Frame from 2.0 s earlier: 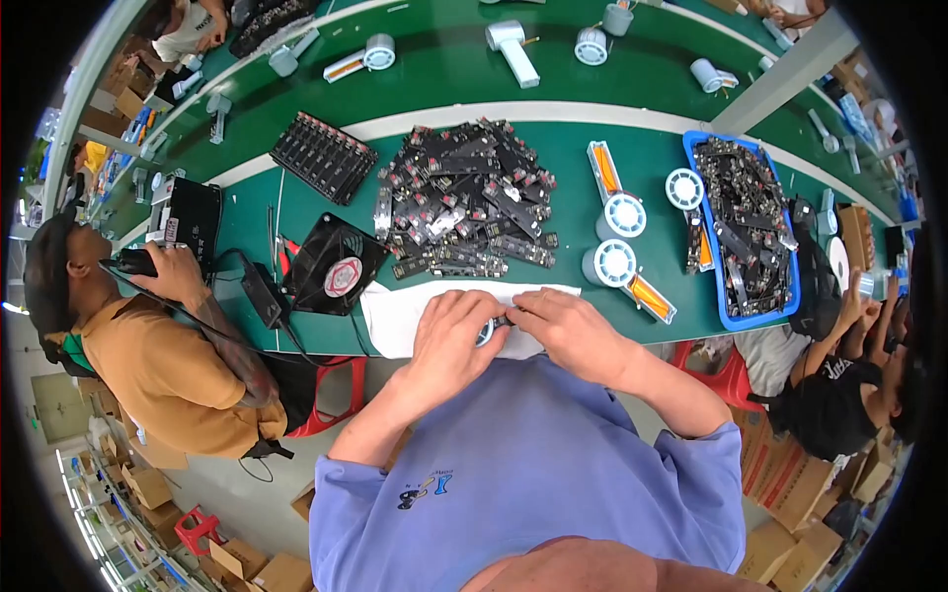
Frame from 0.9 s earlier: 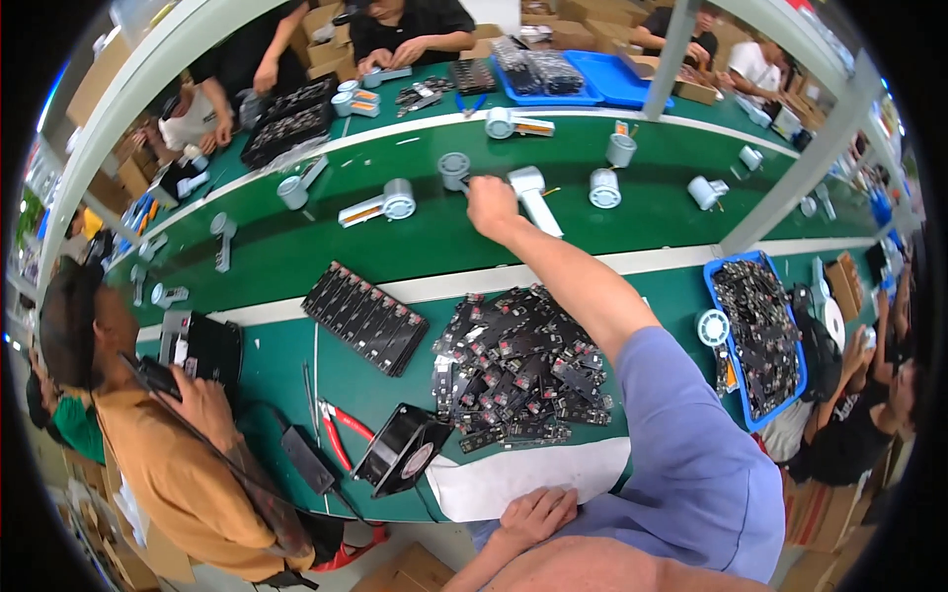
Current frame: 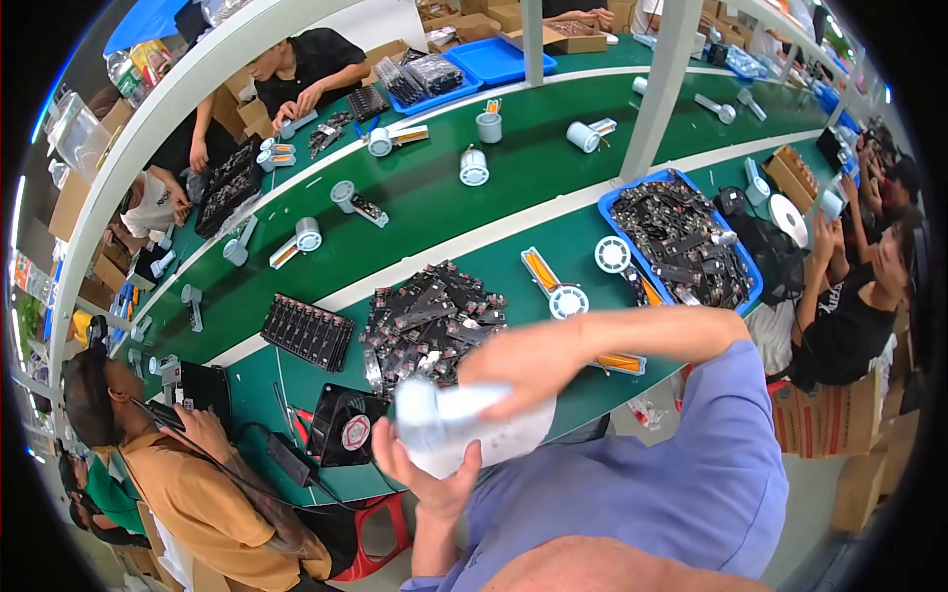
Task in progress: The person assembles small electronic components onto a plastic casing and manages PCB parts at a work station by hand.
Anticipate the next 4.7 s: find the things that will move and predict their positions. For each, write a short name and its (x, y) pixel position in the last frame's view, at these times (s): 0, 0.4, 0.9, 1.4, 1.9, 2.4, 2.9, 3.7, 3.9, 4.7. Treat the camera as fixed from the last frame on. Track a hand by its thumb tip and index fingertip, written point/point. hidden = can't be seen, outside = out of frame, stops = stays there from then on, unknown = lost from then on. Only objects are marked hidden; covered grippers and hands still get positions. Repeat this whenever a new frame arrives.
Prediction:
light blue fan casing with orange battery: (441, 408) (505, 437) (491, 438) (488, 438) (466, 447) (491, 438) (492, 440) (492, 432) stops
light blue round fan housing: (472, 167) (473, 166) (486, 195) (781, 167) (785, 191) hidden hidden hidden hidden hidden
narrow black circuit board: hidden hidden hidden hidden hidden hidden (494, 369) (494, 369) (492, 373) (521, 377)
left hand: (472, 441)/(393, 438) (499, 450)/(477, 426) (484, 447)/(459, 427) (480, 454)/(455, 432) (460, 455)/(430, 436) (481, 456)/(453, 429) (496, 452)/(474, 423) (489, 453)/(478, 427) (497, 449)/(498, 435) (514, 451)/(514, 441)
right hand: (488, 420)/(481, 393) (447, 195)/(471, 161) (476, 198)/(483, 186) (792, 160)/(780, 167) (775, 178)/(794, 188) (782, 159)/(791, 156) (528, 442)/(510, 413) (527, 422)/(506, 403) (494, 393)/(481, 379) (542, 379)/(540, 368)

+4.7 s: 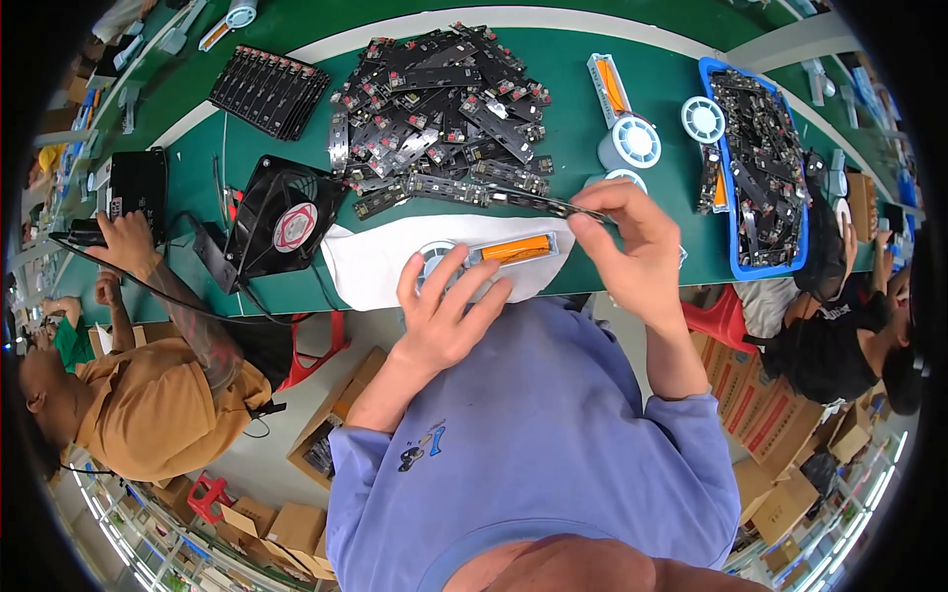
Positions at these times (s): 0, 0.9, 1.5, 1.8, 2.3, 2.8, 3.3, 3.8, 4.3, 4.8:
light blue fan casing with orange battery: (481, 258) (463, 262) (451, 277) (508, 249) (501, 254) (503, 253) (502, 248) (501, 247) (505, 258) (505, 247)
narrow black circuit board: (545, 204) (484, 269) (546, 270) (579, 270) (553, 276) (561, 271) (550, 240) (555, 255) hidden hidden
left hand: (494, 292)/(501, 282) (469, 298)/(470, 296) (453, 267)/(448, 255) (493, 267)/(496, 256) (491, 261)/(488, 255) stops
right hand: (574, 219)/(576, 204) (475, 278)/(485, 260) (488, 250)/(500, 218) (582, 208)/(535, 225) (541, 251)/(512, 253) (556, 287)/(551, 250) (547, 267)/(547, 235) (529, 250)/(528, 226) outside (621, 1)/outside

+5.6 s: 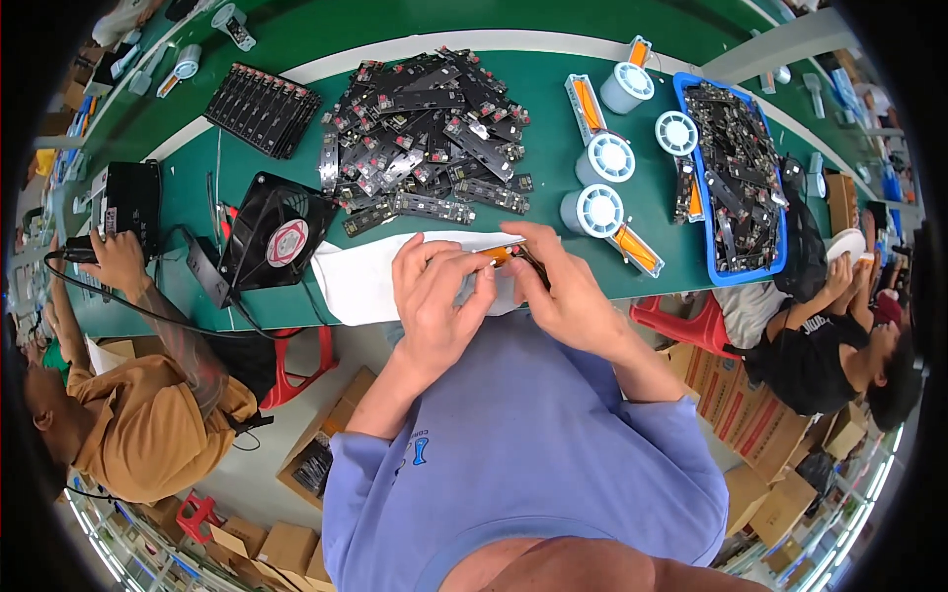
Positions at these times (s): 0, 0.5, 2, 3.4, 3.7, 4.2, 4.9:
light blue fan casing with orange battery: (489, 262) (485, 262) (486, 267) (494, 276) (490, 262) (495, 269) (468, 266)
narrow black circuit board: (533, 266) (531, 277) (524, 274) (519, 263) (526, 248) (527, 246) (531, 254)
left hand: (486, 271)/(483, 262) (488, 273)/(485, 263) (488, 267)/(490, 258) (496, 274)/(495, 257) (500, 280)/(504, 266) (492, 279)/(497, 268) (501, 283)/(505, 275)
right hand: (514, 268)/(501, 235) (507, 276)/(503, 252) (508, 270)/(505, 247) (513, 259)/(510, 246) (508, 248)/(503, 234) (508, 248)/(503, 233) (513, 264)/(513, 249)

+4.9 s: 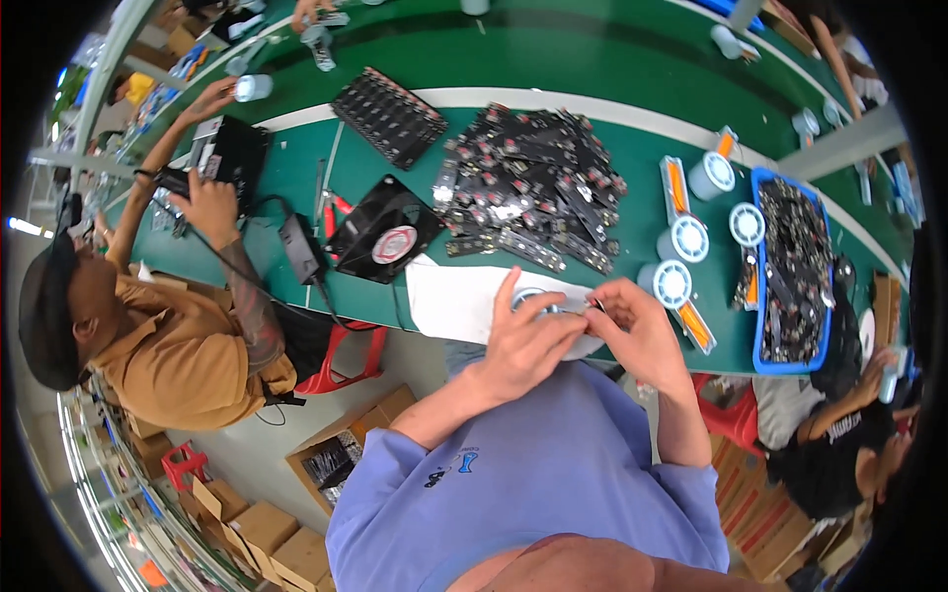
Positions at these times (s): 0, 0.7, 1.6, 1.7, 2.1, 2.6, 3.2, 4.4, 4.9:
light blue fan casing with orange battery: (548, 308) (566, 316) (568, 317) (567, 316) (549, 311) (542, 310) (555, 305) stops
left hand: (572, 330)/(579, 323) (561, 328)/(564, 317) (565, 319)/(565, 313) (567, 320)/(567, 313) (563, 328)/(570, 318) (556, 332)/(565, 322) (561, 318)/(559, 308) stops

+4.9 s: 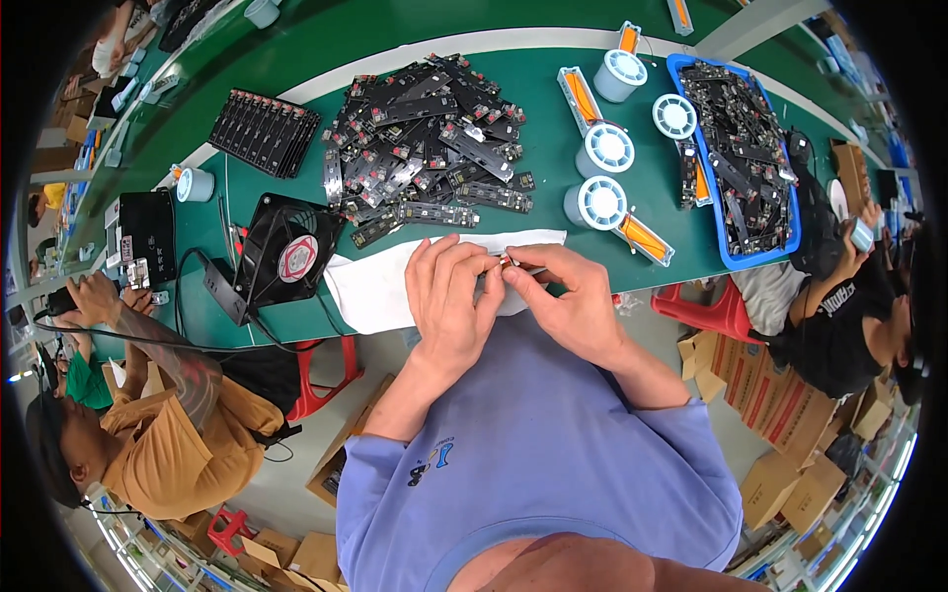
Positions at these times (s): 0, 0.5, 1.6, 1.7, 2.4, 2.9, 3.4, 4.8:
narrow black circuit board: (527, 268) (528, 271) (529, 274) (529, 274) (535, 272) (541, 270) (535, 271) (504, 259)
right hand: (510, 275)/(510, 251) (513, 277)/(512, 254) (511, 271)/(515, 254) (511, 270)/(513, 254) (527, 274)/(519, 244) stops

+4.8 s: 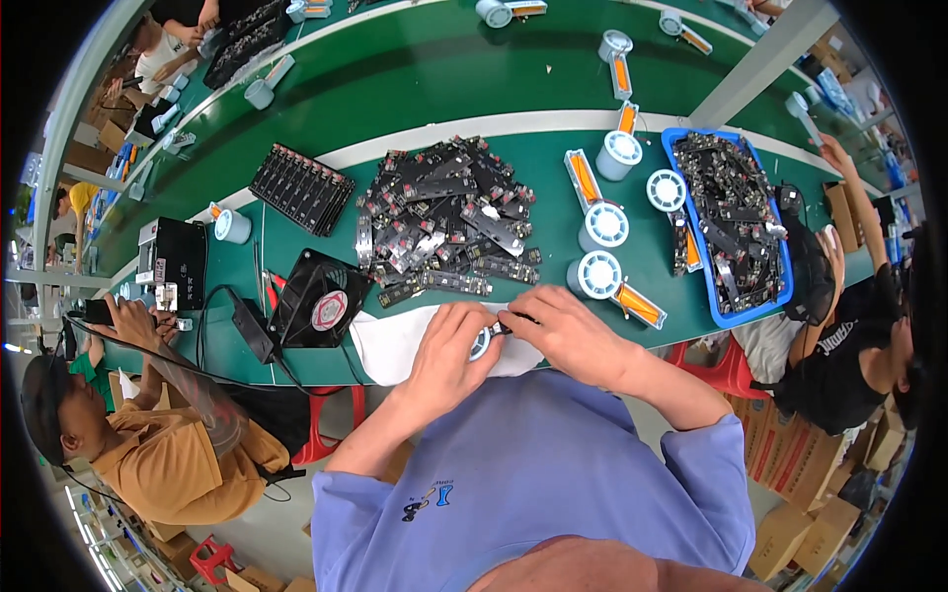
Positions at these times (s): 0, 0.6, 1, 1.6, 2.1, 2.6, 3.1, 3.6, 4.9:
light blue fan casing with orange battery: (493, 334) (457, 177) (419, 45) (400, 57) (400, 57) (400, 57) (400, 57) (400, 57) hidden
light blue fan casing with orange battery: (616, 59) (616, 59) (616, 59) (594, 47) (484, 349) (473, 336) (468, 332) (470, 332) (478, 330)
narrow black circuit board: (514, 321) (494, 181) (453, 116) (415, 60) (415, 60) (415, 60) (415, 60) hidden hidden
narrow black circuit board: hidden hidden hidden hidden hidden hidden (500, 266) (525, 270) (514, 334)
left hand: (497, 341)/(494, 321) (480, 374)/(492, 354) (489, 362)/(498, 345) (481, 351)/(487, 341) (474, 364)/(442, 320) (459, 353)/(443, 309) (477, 349)/(479, 342) (474, 345)/(473, 335) (484, 337)/(481, 326)
right hand: (536, 338)/(507, 316) (527, 195)/(513, 180) (440, 64)/(441, 61) (582, 75)/(594, 66) (542, 365)/(533, 321) (638, 306)/(643, 274) (509, 279)/(502, 259) (511, 281)/(521, 267) (501, 333)/(494, 311)

